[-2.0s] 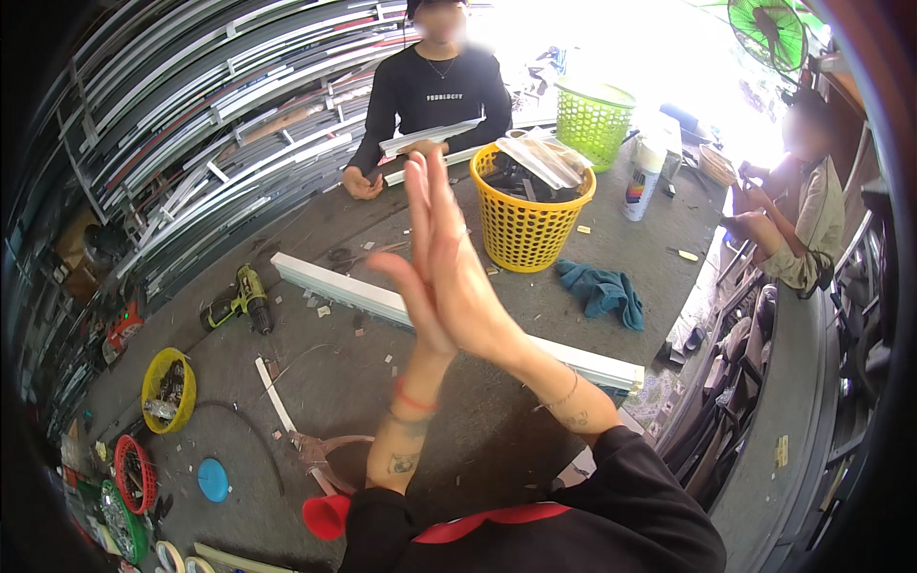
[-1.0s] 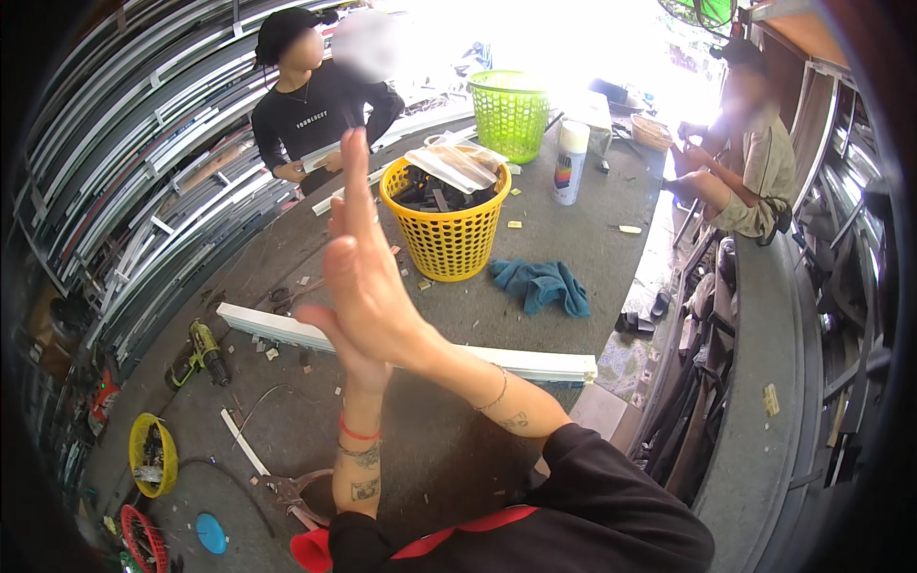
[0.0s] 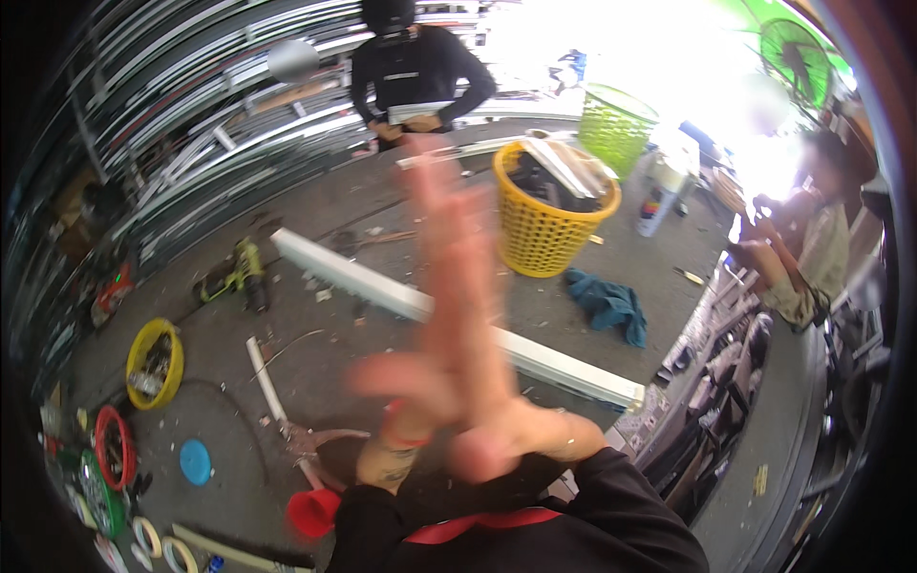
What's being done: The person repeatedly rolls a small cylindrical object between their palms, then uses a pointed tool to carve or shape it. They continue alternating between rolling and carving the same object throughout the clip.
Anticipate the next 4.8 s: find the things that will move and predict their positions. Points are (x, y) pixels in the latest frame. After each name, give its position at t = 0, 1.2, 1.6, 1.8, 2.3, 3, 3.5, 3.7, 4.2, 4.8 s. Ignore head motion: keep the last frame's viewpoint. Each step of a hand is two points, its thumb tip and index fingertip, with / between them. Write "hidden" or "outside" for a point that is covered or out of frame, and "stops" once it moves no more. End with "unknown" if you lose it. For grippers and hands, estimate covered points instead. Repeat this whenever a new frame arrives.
small cream cylindrical roll: hidden hidden hidden hidden hidden (474, 242) (422, 185) (413, 186) (413, 181) (443, 193)
left hand: (522, 398)/(485, 242) (586, 307)/(555, 192) (344, 233)/(354, 152) (384, 223)/(401, 148) (551, 247)/(537, 177) (515, 222)/(496, 217) (429, 189)/(435, 181) (408, 183)/(427, 169) (409, 181)/(420, 165) (453, 203)/(445, 182)
right hand: (486, 464)/(472, 205) (677, 213)/(616, 123) (381, 303)/(341, 180) (462, 224)/(433, 146) (618, 180)/(595, 149) (586, 164)/(573, 137) (559, 214)/(526, 197) (643, 464)/(625, 490) outside (619, 376)/(642, 370)

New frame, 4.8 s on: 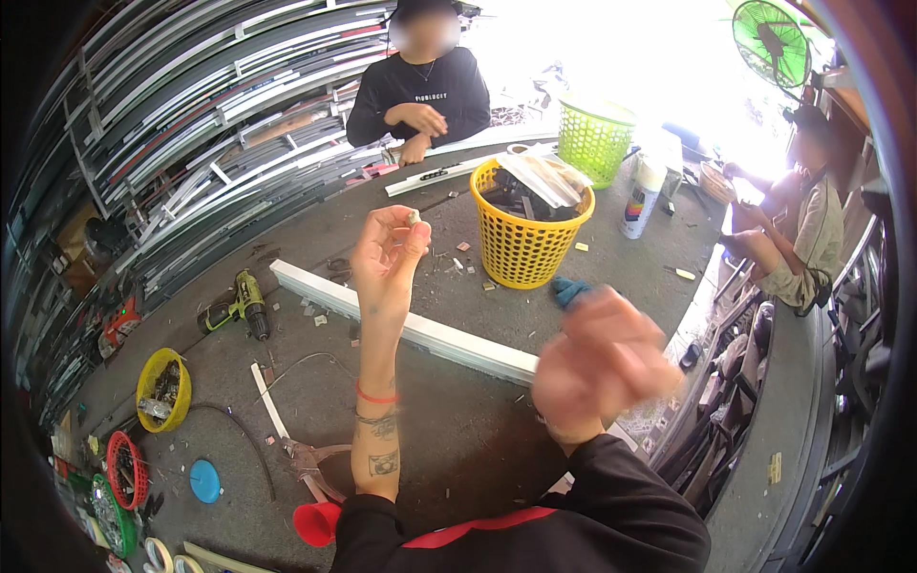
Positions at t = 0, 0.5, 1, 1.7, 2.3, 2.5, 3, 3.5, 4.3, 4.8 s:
small cream cylindrical roll: (414, 216) (419, 235) (438, 250) (434, 225) (468, 219) (457, 231) (431, 262) (412, 256) (400, 270) (392, 280)
left hand: (422, 224)/(415, 206) (417, 235)/(416, 214) (443, 271)/(438, 232) (446, 237)/(431, 212) (467, 262)/(427, 186) (454, 261)/(428, 192) (454, 253)/(419, 270) (434, 249)/(403, 261) (422, 258)/(410, 210) (411, 258)/(420, 229)
right hand: (572, 371)/(586, 362) (422, 277)/(420, 221) (438, 272)/(447, 244) (454, 233)/(444, 209) (441, 231)/(438, 196) (425, 243)/(428, 200) (473, 200)/(455, 186) (416, 267)/(425, 256) (406, 289)/(413, 276) (397, 310)/(399, 270)

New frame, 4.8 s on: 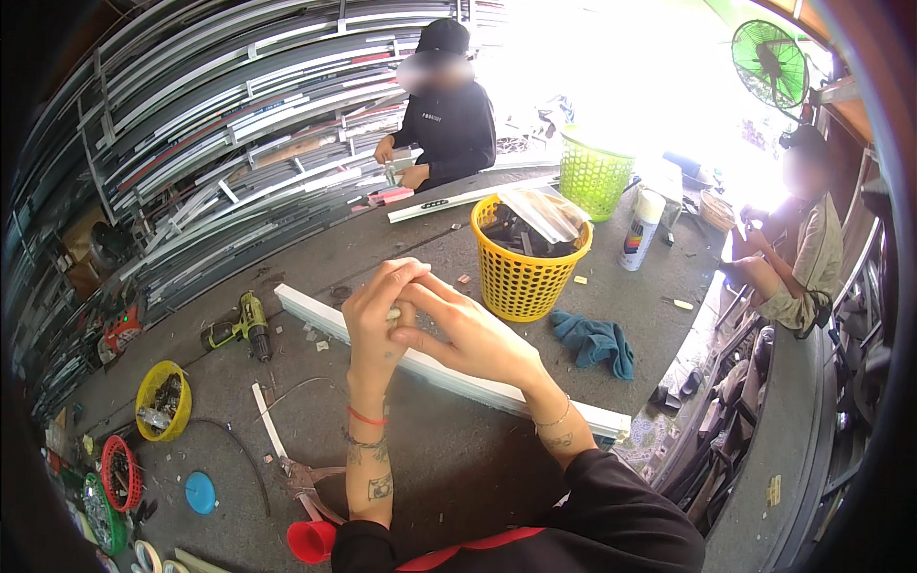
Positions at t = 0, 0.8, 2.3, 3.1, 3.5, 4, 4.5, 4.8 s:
small cream cylindrical roll: (393, 312) hidden hidden hidden hidden hidden (292, 545) (243, 443)
rusty metal pliers: (302, 478) (302, 478) (302, 478) (302, 478) (302, 478) (311, 467) stops
left hand: (411, 292)/(420, 264) (448, 303)/(435, 252) (458, 281)/(456, 239) (257, 254)/(261, 238) (230, 447)/(233, 437) (325, 554)/(317, 544) (292, 553)/(284, 545) (246, 449)/(245, 429)
right hand: (397, 342)/(399, 303) (428, 289)/(440, 284) (458, 270)/(464, 278) (356, 451)/(350, 434) (336, 508)/(317, 455) (362, 498)/(332, 437) (351, 489)/(334, 444) (358, 477)/(340, 444)

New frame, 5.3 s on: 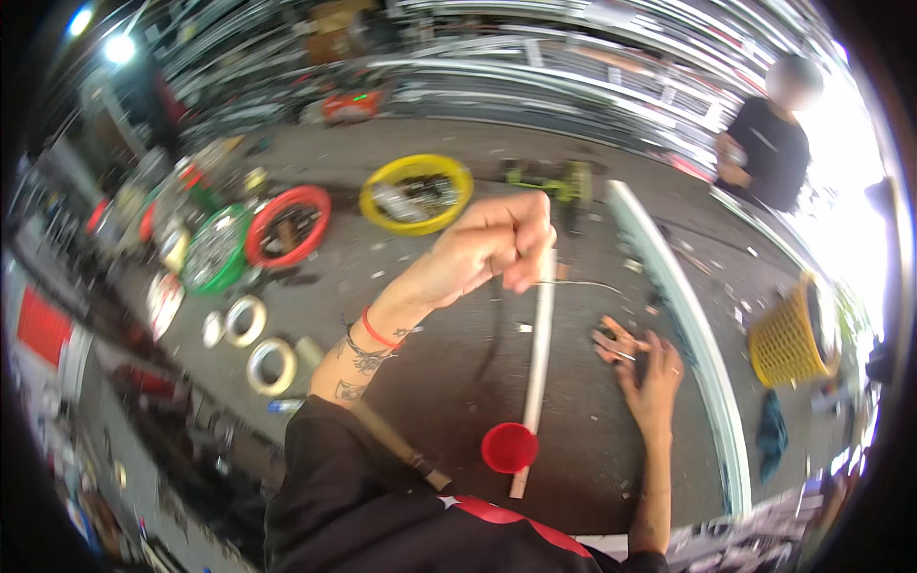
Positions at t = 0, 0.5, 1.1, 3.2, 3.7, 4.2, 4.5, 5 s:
small cream cylindrical roll: hidden hidden hidden (681, 228) (678, 229) (685, 231) (691, 246) (707, 286)
wooden-handled awl: (285, 233) (368, 242) (622, 279) (694, 331) (696, 335) (698, 336) (695, 337) (701, 331)
left hand: (509, 253)/(497, 239) (294, 219)/(278, 225) (601, 303)/(598, 265) (666, 218)/(687, 214) (663, 214)/(680, 215) (671, 224)/(680, 213) (687, 248)/(683, 200) (706, 289)/(702, 226)
right hand: (626, 371)/(653, 336) (636, 363)/(649, 341) (670, 371)/(680, 309) (693, 353)/(714, 312) (696, 359)/(720, 311) (695, 355)/(726, 310) (698, 360)/(725, 311) (690, 347)/(730, 301)

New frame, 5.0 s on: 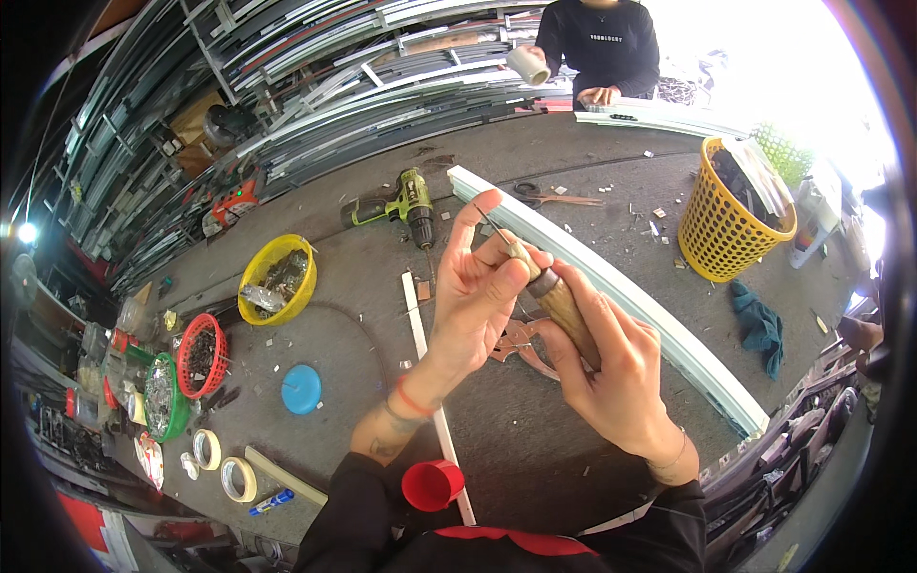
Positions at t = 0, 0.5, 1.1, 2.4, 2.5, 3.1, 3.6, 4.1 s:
small cream cylindrical roll: (520, 255) (510, 255) (378, 193) (451, 220) stops
wooden-handled awl: (557, 301) (546, 291) (528, 315) (551, 318) stops
left hand: (506, 266)/(490, 185) (496, 268)/(537, 251) (353, 201)/(389, 174) (421, 221)/(471, 207) (421, 221)/(471, 208) (421, 220)/(459, 207) (417, 220)/(469, 207) (422, 222)/(461, 207)
right hand: (538, 332)/(557, 258) (528, 316)/(541, 274) (515, 339)/(525, 277) (545, 348)/(554, 282) stops

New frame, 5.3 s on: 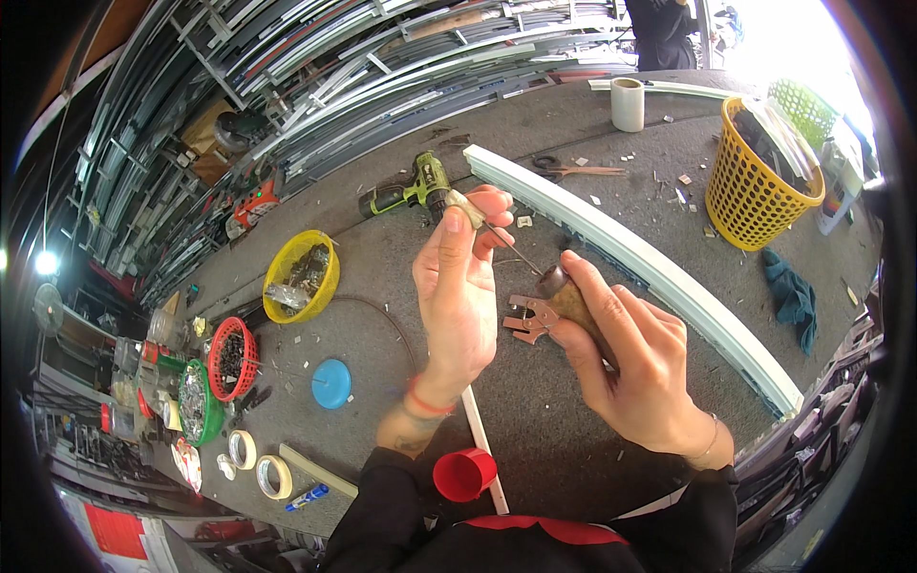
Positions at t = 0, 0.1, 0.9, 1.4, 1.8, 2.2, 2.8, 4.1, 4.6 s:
small cream cylindrical roll: (466, 209) (464, 211) (368, 185) (440, 200) (451, 202) (453, 205) (538, 240) (517, 271) (565, 319)
wooden-handled awl: (570, 302) (565, 304) (546, 329) (562, 314) (566, 307) (571, 308) (577, 280) (554, 331) (580, 374)
left hand: (441, 223)/(493, 201) (441, 225)/(493, 205) (359, 196)/(380, 155) (414, 207)/(446, 159) (428, 207)/(476, 169) (425, 208)/(477, 169) (522, 247)/(565, 227) (524, 279)/(529, 264) (578, 334)/(585, 312)
right hand: (563, 328)/(572, 254) (560, 327)/(568, 254) (544, 355)/(543, 281) (560, 342)/(563, 265) (565, 334)/(568, 259) (569, 338)/(575, 262) (560, 313)/(575, 240) unknown

